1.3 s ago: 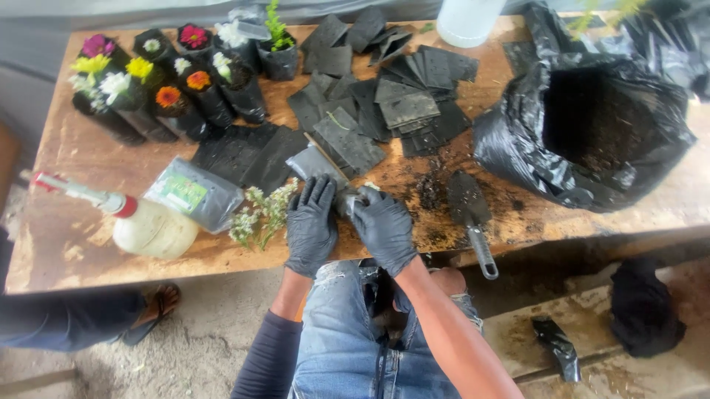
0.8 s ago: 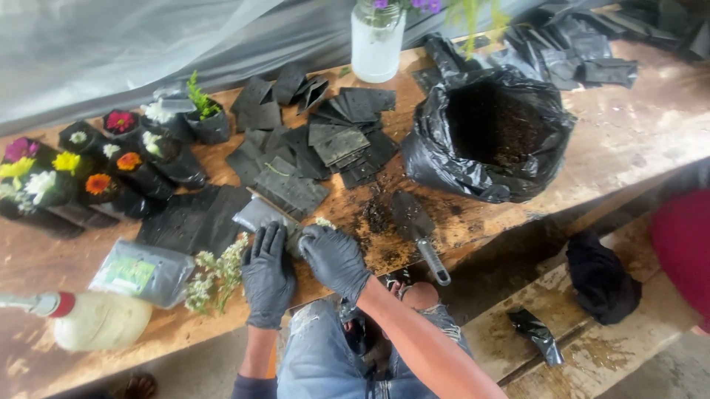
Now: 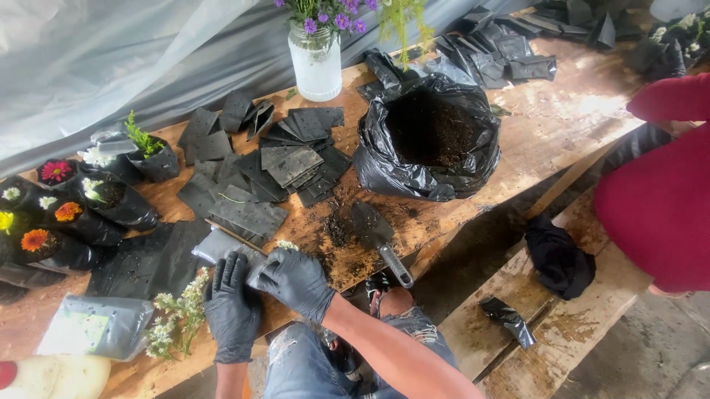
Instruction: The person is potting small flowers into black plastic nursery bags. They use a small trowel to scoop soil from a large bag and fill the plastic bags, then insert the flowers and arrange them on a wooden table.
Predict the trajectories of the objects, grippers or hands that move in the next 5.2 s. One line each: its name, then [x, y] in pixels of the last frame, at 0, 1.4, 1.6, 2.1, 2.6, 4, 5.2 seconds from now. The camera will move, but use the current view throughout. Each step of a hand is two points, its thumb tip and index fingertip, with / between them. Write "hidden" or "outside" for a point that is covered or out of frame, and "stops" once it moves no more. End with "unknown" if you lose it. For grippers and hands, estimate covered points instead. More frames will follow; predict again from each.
black plastic nursery bag: hidden hidden hidden hidden [313, 273] [420, 306] [397, 305]
left hand: [252, 285]/[242, 256] [250, 294]/[246, 257] [252, 294]/[248, 257] [252, 292]/[249, 257] [249, 295]/[248, 258] [386, 335]/[386, 319] [391, 359]/[391, 339]
right hand: [254, 283]/[264, 270] [271, 274]/[278, 275] [281, 268]/[280, 271] [269, 277]/[272, 281] [340, 254]/[342, 247] [429, 297]/[437, 296] [399, 298]/[407, 295]

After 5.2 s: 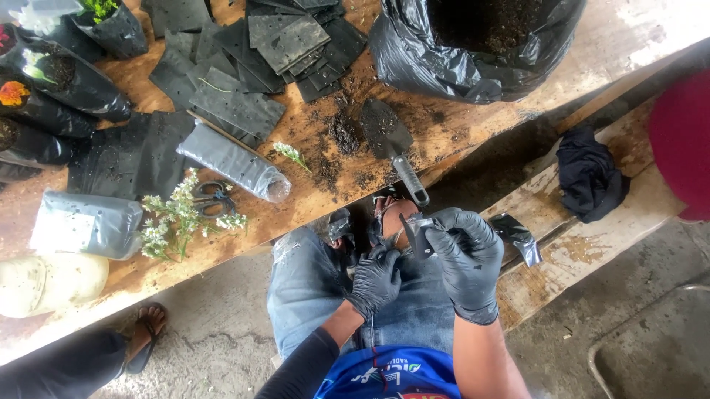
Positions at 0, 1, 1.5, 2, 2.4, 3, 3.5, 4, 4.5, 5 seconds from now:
black plastic nursery bag: [419, 234] [458, 225] [457, 227] [464, 228] [457, 226] [414, 216] [371, 216] [340, 218] [349, 216] [346, 225]
left hand: [397, 271]/[399, 252] [404, 254]/[403, 245] [399, 246]/[398, 244] [395, 250]/[397, 245] [415, 246]/[407, 222] [368, 232]/[366, 236] [336, 227]/[323, 230] [337, 231]/[325, 255] [335, 243]/[335, 239] [338, 245]/[336, 243]
right hand: [423, 227]/[432, 224] [477, 216]/[484, 215] [475, 216]/[484, 213] [474, 219]/[480, 218] [483, 216]/[489, 205] [472, 202]/[489, 177] [424, 213]/[432, 197] [341, 262]/[350, 235] [363, 238]/[365, 222] [361, 234]/[368, 237]

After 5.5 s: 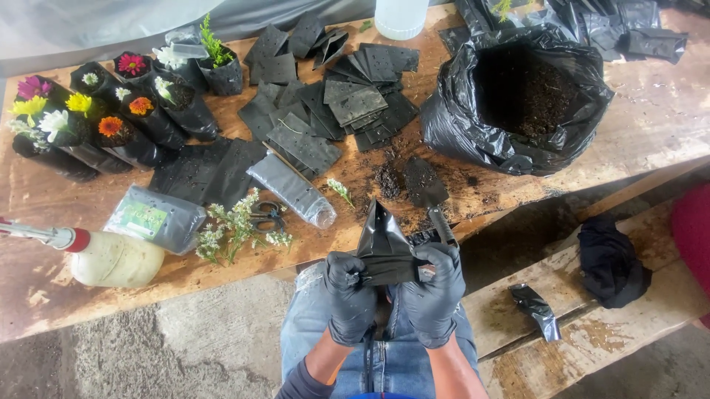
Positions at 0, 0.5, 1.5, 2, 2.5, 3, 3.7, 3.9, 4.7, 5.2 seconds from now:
black plastic nursery bag: [384, 249] [379, 244] [387, 241] [418, 252] [406, 268] [391, 260] [392, 242] [392, 240] [403, 249] [388, 249]
left hand: [361, 275]/[361, 267] [381, 273]/[377, 270] [353, 259]/[367, 259] [374, 259]/[374, 247] [372, 253]/[365, 225] [352, 244]/[350, 235] [351, 239]/[349, 234] [352, 239]/[351, 232] [356, 238]/[358, 233] [344, 226]/[350, 225]
right hand: [402, 258]/[415, 254] [396, 257]/[400, 251] [398, 257]/[412, 249] [440, 261]/[448, 254] [423, 266]/[435, 255] [429, 261]/[436, 248] [405, 266]/[429, 240] [416, 261]/[420, 252] [419, 273]/[422, 257] [394, 283]/[400, 257]

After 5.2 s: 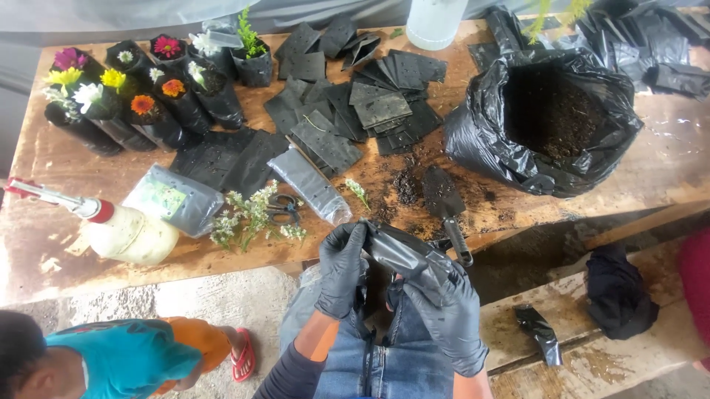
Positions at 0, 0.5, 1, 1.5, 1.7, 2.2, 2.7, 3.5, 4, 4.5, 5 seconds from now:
black plastic nursery bag: [404, 255] [398, 252] [399, 254] [406, 249] [403, 252] [399, 242] [428, 261] [453, 259] [454, 266] [446, 261] [445, 254]
left hand: [362, 227]/[368, 228] [359, 216]/[365, 226] [366, 215]/[367, 225] [382, 230]/[379, 193] [372, 229]/[375, 202] [360, 214]/[361, 206] [400, 222]/[404, 218] [414, 224]/[418, 220] [419, 226]/[420, 224] [411, 221]/[415, 225] [412, 225]/[417, 223]
right hand: [407, 289]/[416, 264] [409, 296]/[412, 278] [396, 303]/[408, 269] [419, 293]/[414, 273] [420, 293]/[418, 267] [413, 296]/[420, 275] [431, 293]/[425, 276] [458, 281]/[459, 255] [456, 288]/[458, 264] [456, 286]/[450, 272] [451, 289]/[462, 281]

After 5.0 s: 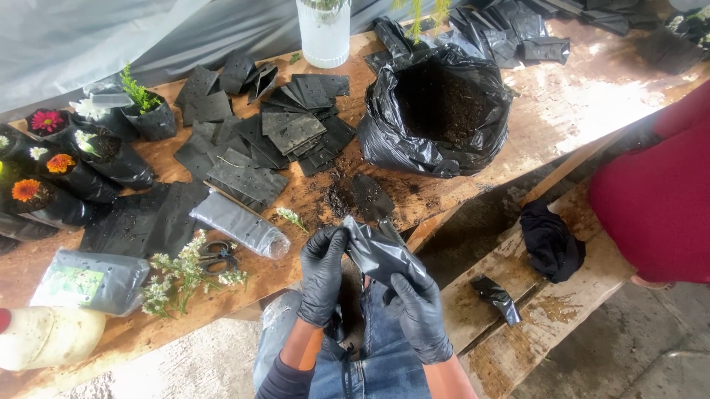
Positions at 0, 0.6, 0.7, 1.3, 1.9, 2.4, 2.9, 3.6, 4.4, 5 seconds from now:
black plastic nursery bag: [380, 254] [387, 255] [384, 254] [380, 261] [379, 266] [378, 266] [377, 271] [373, 266] [374, 269] [366, 261]
left hand: [344, 235]/[348, 232] [342, 231]/[349, 233] [340, 231]/[348, 238] [340, 233]/[347, 231] [346, 254]/[348, 231] [342, 255]/[350, 248] [343, 257]/[348, 241] [339, 256]/[346, 236] [342, 261]/[348, 238] [338, 258]/[340, 232]
right hand: [394, 285]/[401, 274] [384, 289]/[398, 257] [384, 286]/[388, 264] [387, 290]/[393, 260] [392, 290]/[387, 268] [390, 284]/[376, 278] [386, 291]/[377, 276] [387, 291]/[381, 277] [390, 287]/[378, 266] [389, 285]/[374, 259]

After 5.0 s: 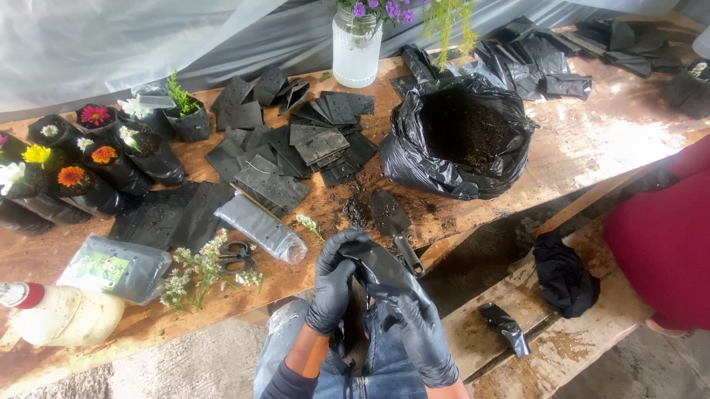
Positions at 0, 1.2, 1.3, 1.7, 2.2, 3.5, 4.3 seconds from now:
left hand: [354, 266]/[359, 240] [357, 268]/[363, 243] [355, 271]/[363, 246] [354, 265]/[364, 246] [353, 260]/[362, 244] [347, 252]/[354, 245] [345, 258]/[356, 256]
right hand: [403, 296]/[389, 270] [403, 302]/[403, 281] [402, 305]/[406, 286] [399, 301]/[394, 292] [407, 299]/[400, 283] [397, 299]/[394, 284] [388, 309]/[382, 297]

